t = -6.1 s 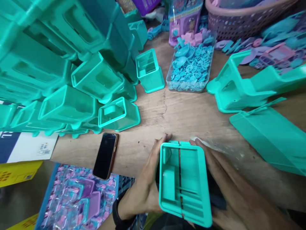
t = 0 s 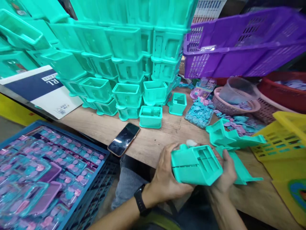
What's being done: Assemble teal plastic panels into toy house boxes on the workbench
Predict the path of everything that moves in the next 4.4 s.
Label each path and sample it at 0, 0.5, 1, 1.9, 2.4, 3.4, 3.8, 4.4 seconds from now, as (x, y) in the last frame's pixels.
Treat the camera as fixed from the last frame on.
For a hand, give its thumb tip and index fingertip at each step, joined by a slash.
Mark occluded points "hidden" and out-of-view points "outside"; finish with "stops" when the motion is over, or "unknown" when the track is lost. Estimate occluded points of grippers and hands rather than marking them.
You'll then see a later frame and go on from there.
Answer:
teal toy house box: (195, 165) (186, 156) (189, 157) (192, 156) (195, 158) (196, 164) (197, 165) (194, 163)
left hand: (193, 186)/(180, 146) (182, 172)/(182, 147) (191, 172)/(187, 142) (191, 171)/(188, 144) (192, 173)/(192, 143) (196, 182)/(192, 151) (196, 183)/(195, 152) (196, 175)/(194, 154)
right hand: (222, 147)/(202, 147) (206, 145)/(186, 137) (222, 135)/(187, 139) (218, 136)/(188, 134) (221, 140)/(192, 140) (220, 145)/(192, 145) (224, 147)/(191, 147) (209, 152)/(200, 153)

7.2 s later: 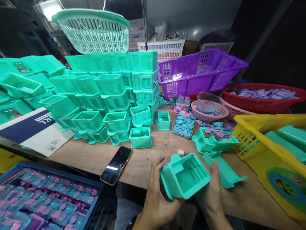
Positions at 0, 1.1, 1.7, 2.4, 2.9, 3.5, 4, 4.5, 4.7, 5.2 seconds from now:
teal toy house box: (185, 177) (192, 172) (189, 178) (192, 173) (184, 171) (140, 126) stops
teal molded house front panel: (205, 141) (205, 141) (205, 141) (205, 141) (205, 141) (205, 141) (207, 142) (184, 157) (181, 162) (180, 162)
teal flat house back panel: (226, 171) (226, 171) (226, 171) (226, 171) (226, 171) (226, 171) (226, 171) (226, 171) (226, 171) (220, 168)
left hand: (181, 193)/(168, 164) (199, 196)/(184, 158) (197, 201)/(189, 163) (188, 193)/(177, 157) (179, 194)/(175, 158) (138, 130)/(135, 118) (165, 152)/(169, 146) (180, 175)/(174, 149) (181, 174)/(170, 146) (181, 176)/(170, 143)
right hand: (212, 158)/(184, 156) (216, 159)/(188, 149) (202, 162)/(182, 154) (212, 147)/(192, 148) (186, 167)/(182, 157) (186, 169)/(182, 164) (208, 149)/(208, 142) (193, 170)/(185, 165) (210, 176)/(205, 167) (230, 192)/(221, 178)

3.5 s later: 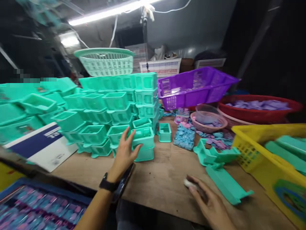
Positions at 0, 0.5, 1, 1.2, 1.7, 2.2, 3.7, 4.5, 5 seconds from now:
teal molded house front panel: (207, 154) (210, 154) (187, 171) (184, 176) (183, 176) (179, 177) (178, 179) (181, 189) (181, 188)
teal flat house back panel: (227, 184) (227, 184) (227, 184) (227, 184) (225, 183) (204, 184) (190, 180) (190, 198) (190, 198)
left hand: (141, 143)/(138, 131) (167, 166)/(171, 159) (185, 191)/(177, 162) (185, 190)/(172, 159) (186, 193)/(172, 156) (185, 197)/(170, 157) (190, 205)/(168, 156) (187, 222)/(171, 170) (186, 225)/(171, 171)
right hand: (190, 184)/(186, 178) (211, 162)/(211, 155) (198, 186)/(189, 180) (216, 191)/(209, 182) (240, 211)/(228, 194) unknown

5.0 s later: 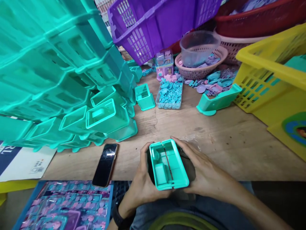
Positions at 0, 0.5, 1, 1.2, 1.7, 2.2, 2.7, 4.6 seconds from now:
teal molded house front panel: (161, 166) (161, 166) (161, 167) (161, 167) (159, 171) (158, 172) (158, 174) (166, 163)
teal flat house back panel: (177, 164) (178, 163) (178, 163) (178, 163) (176, 169) (174, 172) (175, 173) (178, 172)
left hand: (175, 188)/(153, 144) (177, 188)/(152, 143) (179, 192)/(152, 144) (181, 197)/(152, 144) (189, 204)/(146, 148) (192, 205)/(150, 154) (194, 215)/(150, 157) (177, 183)/(157, 156)
right hand: (179, 179)/(171, 139) (177, 180)/(170, 140) (178, 180)/(171, 139) (176, 180)/(172, 138) (187, 183)/(174, 145) (183, 183)/(178, 151) (179, 183)/(176, 158) unknown

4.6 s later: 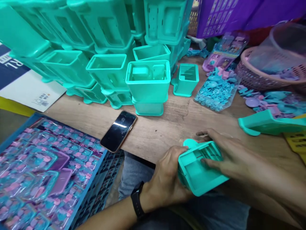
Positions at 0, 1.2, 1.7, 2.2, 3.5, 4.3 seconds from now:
teal molded house front panel: (196, 161) (197, 163) (198, 163) (196, 162) (207, 165) (212, 167)
teal flat house back panel: (207, 176) (209, 179) (210, 179) (207, 177) (215, 183) (220, 184)
left hand: (200, 185)/(192, 151) (206, 185)/(193, 154) (202, 182)/(193, 154) (201, 186)/(190, 156) (204, 194)/(194, 147) (219, 204)/(201, 149)

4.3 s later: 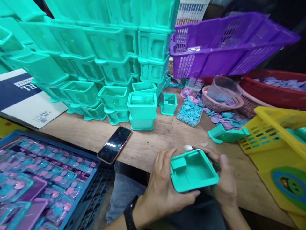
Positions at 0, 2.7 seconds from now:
teal molded house front panel: (189, 164) (140, 69)
teal flat house back panel: (196, 177) (144, 77)
left hand: (198, 195)/(180, 150) (145, 75)/(136, 54)
right hand: (216, 154)/(192, 150) (205, 152)/(195, 144)

